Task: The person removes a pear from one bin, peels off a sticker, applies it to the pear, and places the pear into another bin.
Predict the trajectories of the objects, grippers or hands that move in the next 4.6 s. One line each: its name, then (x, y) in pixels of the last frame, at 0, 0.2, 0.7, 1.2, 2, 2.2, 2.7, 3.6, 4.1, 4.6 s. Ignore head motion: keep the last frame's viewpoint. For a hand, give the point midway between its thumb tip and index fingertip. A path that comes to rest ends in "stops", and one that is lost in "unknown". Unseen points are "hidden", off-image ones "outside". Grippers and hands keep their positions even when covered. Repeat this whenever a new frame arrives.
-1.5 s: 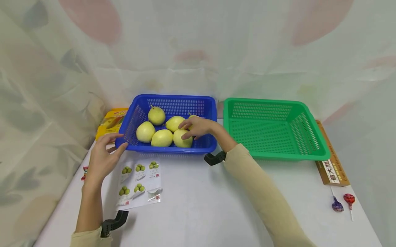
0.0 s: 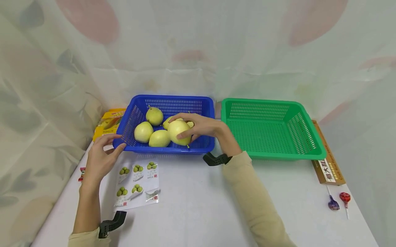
yellow pear: (179, 132) (186, 139) (214, 182) (211, 190) (206, 184) (206, 184) (206, 184) (206, 184) (187, 184) (198, 185)
white pear-print sticker: (152, 169) (152, 169) (152, 169) (152, 169) (152, 169) (152, 169) (159, 185) (162, 190) (198, 179) (204, 180)
white sticker sheet: (137, 185) (137, 185) (137, 185) (137, 185) (137, 185) (138, 185) (142, 198) stops
left hand: (117, 141) (118, 141) (117, 141) (130, 155) (161, 176) (139, 170) (149, 191) (149, 191) (185, 182) (197, 187)
right hand: (168, 131) (176, 138) (203, 185) (207, 192) (206, 180) (189, 189) (154, 182) (160, 181) (195, 176) (202, 176)

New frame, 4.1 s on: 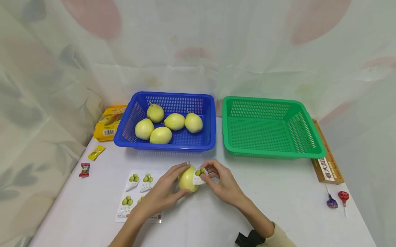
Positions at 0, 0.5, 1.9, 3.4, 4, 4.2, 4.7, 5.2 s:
yellow pear: (190, 180) (201, 181) (204, 184) (196, 189) (196, 189) (196, 188) (198, 184) (206, 183)
white pear-print sticker: (199, 176) (205, 177) (208, 185) (198, 187) (197, 191) (197, 190) (199, 184) (208, 182)
left hand: (185, 180) (197, 184) (199, 184) (190, 176) (188, 174) (190, 174) (191, 175) (195, 178)
right hand: (196, 173) (202, 173) (207, 176) (200, 182) (199, 185) (198, 185) (199, 179) (201, 181)

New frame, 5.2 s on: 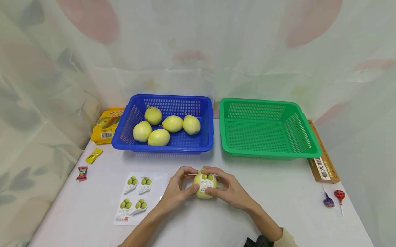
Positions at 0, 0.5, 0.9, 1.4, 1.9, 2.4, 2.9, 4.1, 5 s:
yellow pear: (205, 184) (241, 144) (248, 122) (237, 123) stops
white pear-print sticker: (207, 183) (245, 141) (249, 119) (236, 119) (234, 119) (232, 122) stops
left hand: (194, 179) (211, 163) (219, 154) (221, 154) (222, 155) (216, 160) (174, 151) (152, 151) (152, 150)
right hand: (200, 182) (238, 141) (242, 117) (230, 117) (227, 117) (231, 110) (203, 107) (177, 123) (175, 119)

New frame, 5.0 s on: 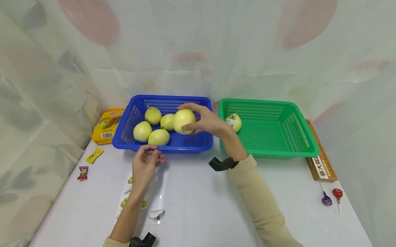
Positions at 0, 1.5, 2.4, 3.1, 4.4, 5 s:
yellow pear: (184, 121) (213, 181) (210, 181) stops
white pear-print sticker: (146, 184) (146, 184) (145, 183) (149, 184) (210, 179) (210, 179)
left hand: (152, 150) (126, 176) (132, 187) (133, 187) (200, 181) (202, 178)
right hand: (175, 120) (206, 179) (139, 177) (145, 180) (204, 176) (204, 178)

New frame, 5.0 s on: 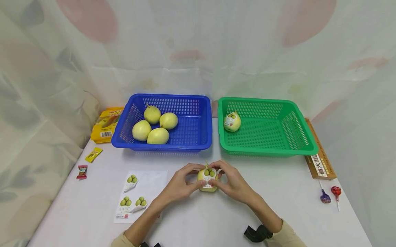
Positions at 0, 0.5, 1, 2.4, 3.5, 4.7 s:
yellow pear: (209, 180) (209, 179) (209, 181) (210, 189) (250, 173) (249, 122)
white pear-print sticker: (209, 178) (211, 179) (212, 181) (213, 190) (256, 177) (250, 122)
left hand: (201, 177) (204, 178) (205, 177) (203, 169) (223, 149) (223, 150)
right hand: (204, 176) (206, 179) (207, 170) (207, 182) (251, 170) (244, 116)

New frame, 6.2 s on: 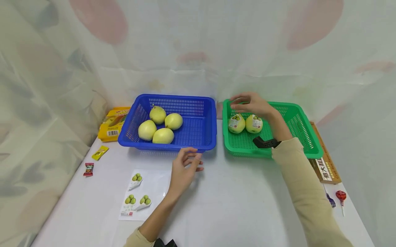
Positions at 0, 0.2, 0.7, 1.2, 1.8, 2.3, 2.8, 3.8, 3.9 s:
yellow pear: (163, 137) (163, 137) (163, 137) (163, 137) (163, 137) (166, 133) (184, 122) (216, 179) (215, 182)
left hand: (194, 154) (178, 151) (169, 149) (168, 149) (168, 149) (168, 149) (169, 150) (201, 182) (200, 182)
right hand: (228, 104) (209, 109) (174, 120) (159, 130) (155, 134) (157, 129) (175, 120) (212, 179) (212, 182)

